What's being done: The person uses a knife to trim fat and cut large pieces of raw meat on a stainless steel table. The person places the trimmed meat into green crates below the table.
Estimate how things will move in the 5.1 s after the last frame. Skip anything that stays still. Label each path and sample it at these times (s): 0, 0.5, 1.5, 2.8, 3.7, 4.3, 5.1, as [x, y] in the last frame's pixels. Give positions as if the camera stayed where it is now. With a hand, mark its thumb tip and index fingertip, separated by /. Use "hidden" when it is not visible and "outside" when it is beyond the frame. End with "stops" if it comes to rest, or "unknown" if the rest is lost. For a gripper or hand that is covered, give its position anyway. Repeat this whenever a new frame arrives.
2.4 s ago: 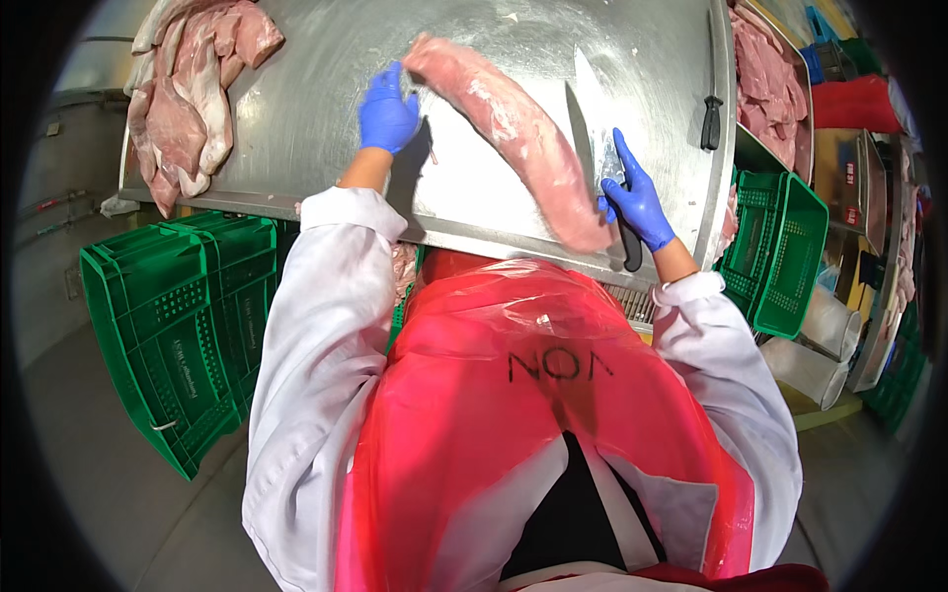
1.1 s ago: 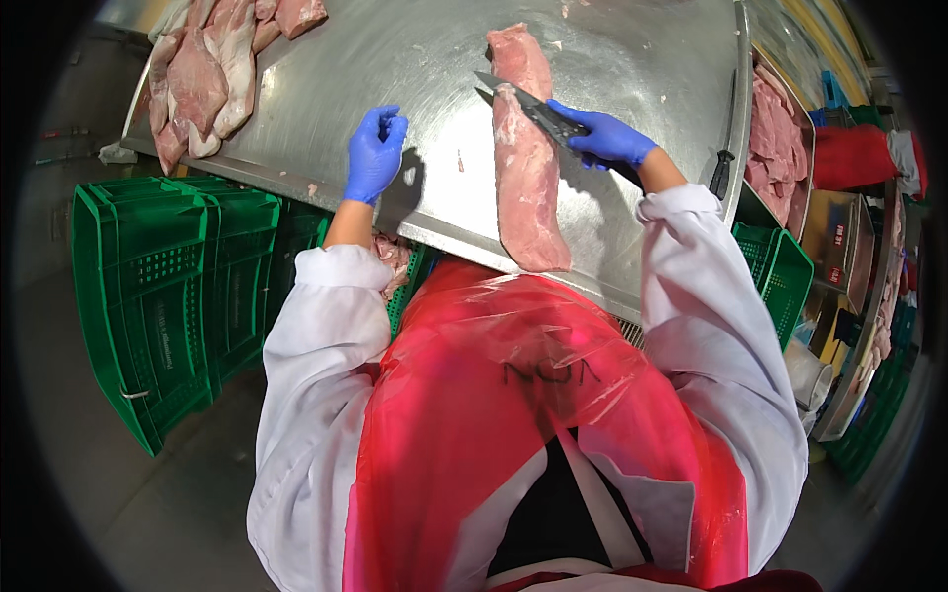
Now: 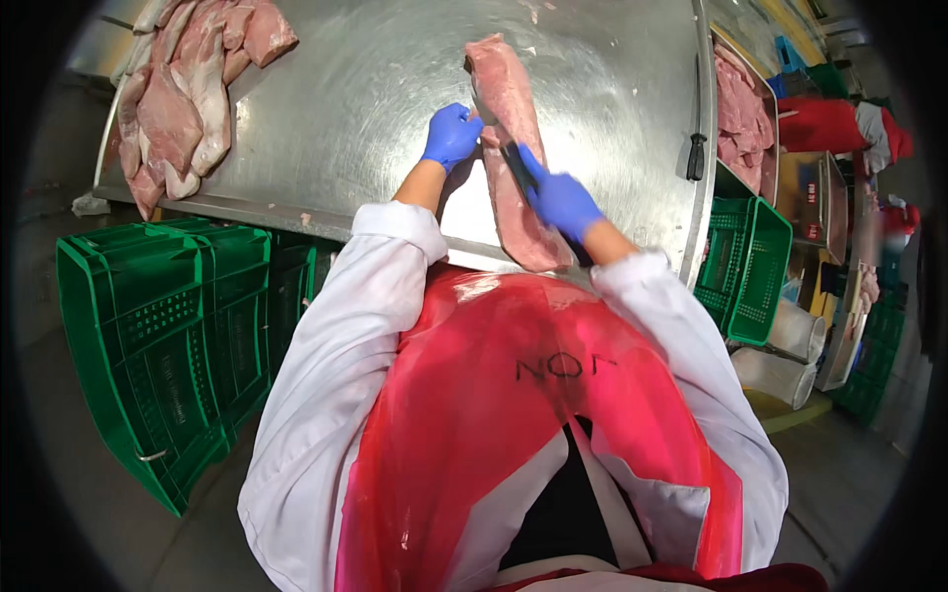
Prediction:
large black-handled knife: [518, 167] [506, 133] [535, 204] [672, 283] [683, 290] [687, 279] [619, 169]
long pork loin: [512, 148] [517, 147] [517, 147] [499, 144] [546, 143] [567, 156] [562, 163]
small meat trimming: [487, 136] [481, 148] [349, 210] hidden hidden hidden hidden
left hand: [478, 121]/[472, 124] [474, 138]/[473, 144] [346, 218]/[335, 225] [506, 109]/[495, 111] [513, 173]/[513, 127] [586, 142]/[578, 128] [549, 161]/[547, 146]
right hand: [533, 187]/[526, 146] [514, 152]/[514, 106] [560, 259]/[560, 208] [667, 306]/[688, 275] [680, 305]/[701, 276] [682, 294]/[703, 265] [616, 186]/[630, 156]

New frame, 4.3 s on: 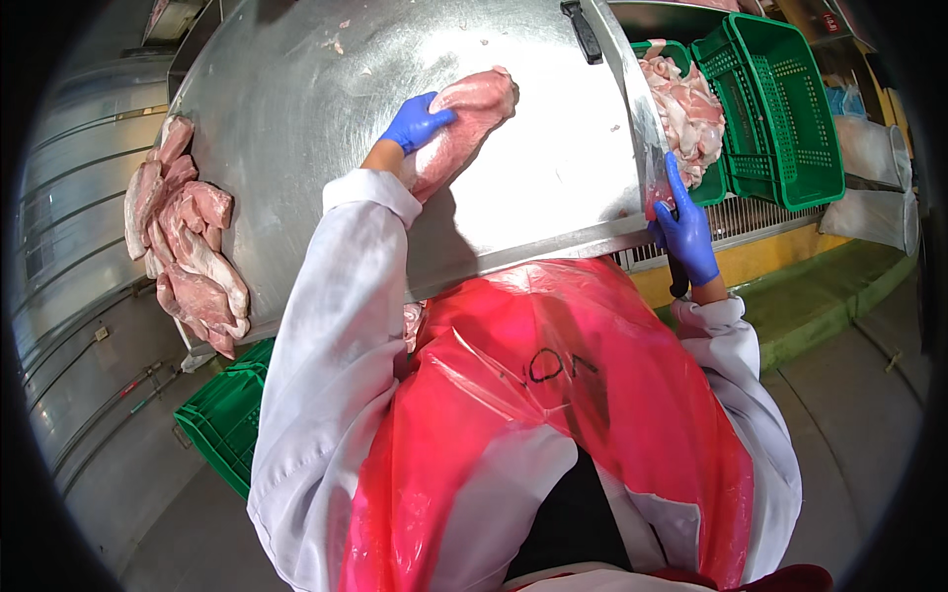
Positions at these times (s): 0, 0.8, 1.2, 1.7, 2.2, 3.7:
large black-handled knife: [656, 185] [491, 120] [495, 146] [559, 234] [473, 110] [438, 192]
long pork loin: [437, 148] [424, 170] [424, 170] [431, 168] [438, 153] [437, 153]
left hand: [452, 116]/[446, 103] [413, 174]/[402, 163] [419, 154]/[414, 151] [434, 148]/[423, 146] [449, 98]/[433, 107] [374, 78]/[381, 85]
right hand: [659, 209]/[671, 155] [498, 141]/[497, 95] [504, 172]/[502, 125] [572, 256]/[571, 206] [477, 131]/[480, 83] [441, 207]/[434, 156]

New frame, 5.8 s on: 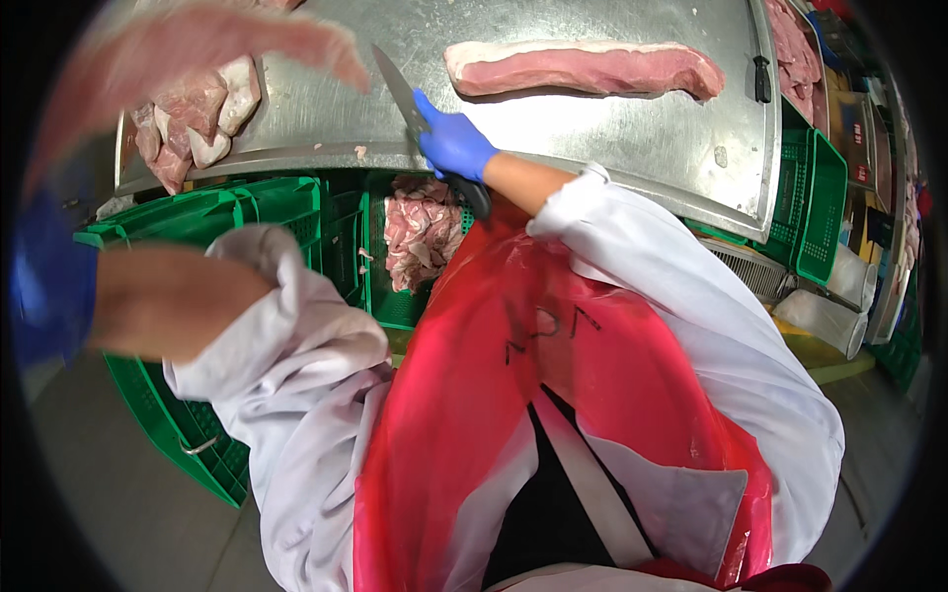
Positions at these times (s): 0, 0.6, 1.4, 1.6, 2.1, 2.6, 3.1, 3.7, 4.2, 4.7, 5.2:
large black-handled knife: [418, 126] [702, 49] [735, 72] [761, 121] [759, 169] [750, 128] [707, 115] [686, 72] [671, 122] [649, 83] hidden
long pork loin: [584, 70] [567, 78] [580, 90] [578, 87] [599, 74] [588, 68] [597, 74] [613, 78] [577, 80] stops
long strip of fatty meat: hidden hidden hidden hidden hidden hidden hidden hidden [657, 41] [673, 39] [681, 56]
right hand: [435, 142]/[426, 96] [701, 59]/[726, 37] [726, 84]/[750, 71] [748, 124]/[771, 116] [747, 184]/[771, 169] [741, 142]/[762, 124] [710, 128]/[714, 91] [684, 79]/[679, 57] [671, 120]/[675, 79] [650, 93]/[657, 51] [597, 137]/[606, 97]

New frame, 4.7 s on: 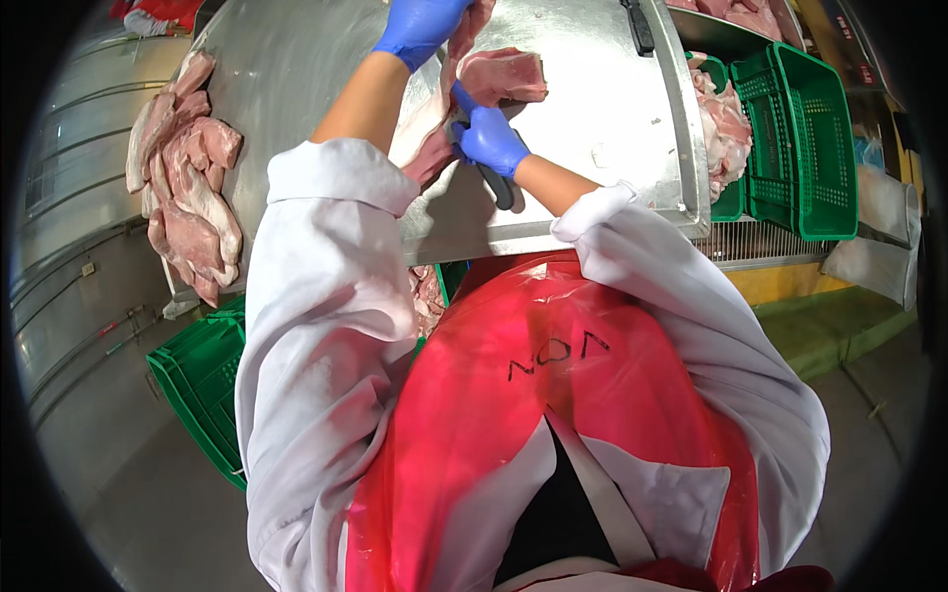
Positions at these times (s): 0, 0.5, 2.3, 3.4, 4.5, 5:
large black-handled knife: [464, 133] hidden [423, 190] [421, 192] [362, 210] [345, 179]
long strip of fatty meat: [444, 81] [395, 138] [169, 354] hidden hidden hidden
left hand: outside outside/[434, 7] [103, 454]/[94, 442] [333, 326]/[326, 330] [311, 257]/[310, 262] [316, 258]/[314, 261]
right hand: [467, 143]/[461, 92] [448, 207]/[445, 163] [428, 209]/[415, 181] [458, 191]/[413, 178] [385, 217]/[355, 196] [351, 194]/[337, 155]

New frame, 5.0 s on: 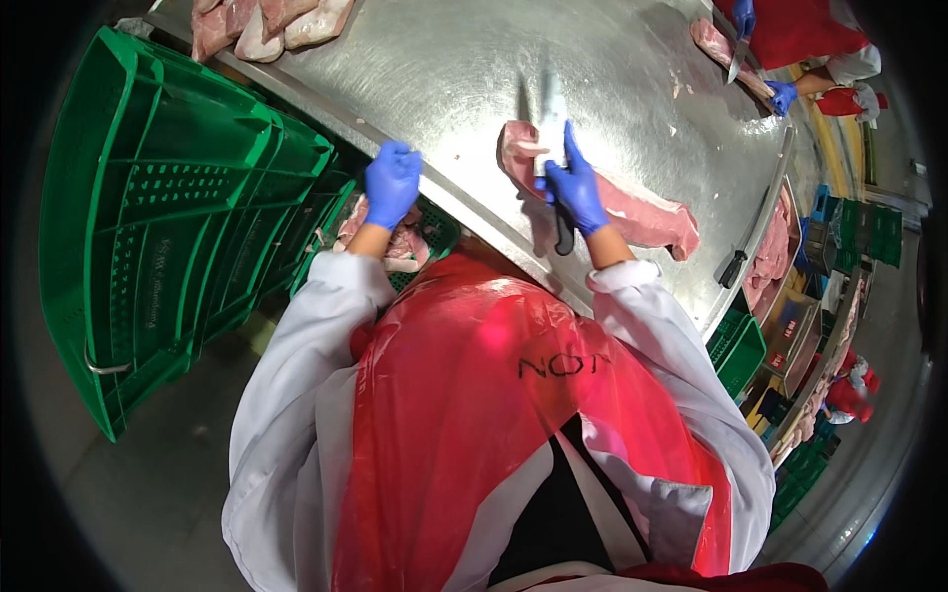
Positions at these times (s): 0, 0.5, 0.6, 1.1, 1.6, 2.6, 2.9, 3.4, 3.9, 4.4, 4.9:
large black-handled knife: [551, 148] [582, 162] [562, 157] [531, 231] [636, 258] [676, 338] [676, 340] [691, 293] [695, 220] [677, 238] [644, 269]
long pork loin: [604, 197] [604, 197] [604, 197] [604, 197] [603, 204] [605, 207] [590, 203] [597, 200] [604, 201] [608, 203] [590, 181]
small meat trimming: [524, 147] [494, 140] [491, 140] [484, 154] hidden hidden hidden hidden hidden hidden hidden
left hand: [423, 153]/[412, 151] [491, 149]/[479, 150] [489, 150]/[480, 152] [477, 142]/[472, 146] [536, 153]/[528, 152] [668, 211]/[665, 199] [652, 209]/[651, 201] [669, 195]/[655, 182] [680, 206]/[676, 199] [696, 211]/[692, 206] [715, 211]/[711, 207]
right hand: [545, 165]/[565, 126] [576, 185]/[601, 147] [556, 183]/[576, 142] [551, 278]/[550, 228] [625, 302]/[648, 269] [662, 359]/[686, 346] [659, 354]/[684, 345] [682, 314]/[703, 299] [686, 231]/[709, 216] [668, 253]/[684, 226] [646, 278]/[654, 248]

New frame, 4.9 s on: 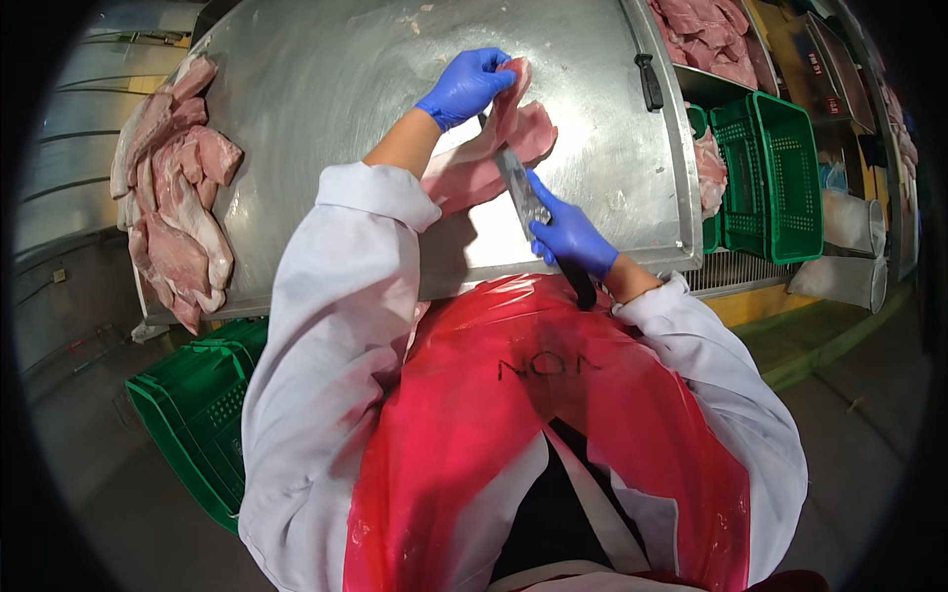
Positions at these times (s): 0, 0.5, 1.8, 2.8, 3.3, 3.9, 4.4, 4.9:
large black-handled knife: [524, 200] [476, 181] [406, 234] [435, 168] [432, 210] [345, 295] [431, 174] [513, 122]
long strip of fatty meat: [504, 111] [461, 116] [221, 390] hidden hidden hidden hidden hidden
left hand: [513, 81]/[513, 81] [460, 68]/[466, 71] [173, 428]/[162, 411] [333, 235]/[316, 224] [280, 228]/[270, 223] [329, 324]/[300, 285] [342, 296]/[314, 285] [427, 208]/[416, 186]
right hand: [528, 208]/[521, 169] [481, 204]/[482, 154] [415, 251]/[405, 206] [438, 192]/[445, 148] [444, 241]/[443, 197] [362, 299]/[329, 277] [442, 187]/[423, 150] [517, 140]/[513, 98]

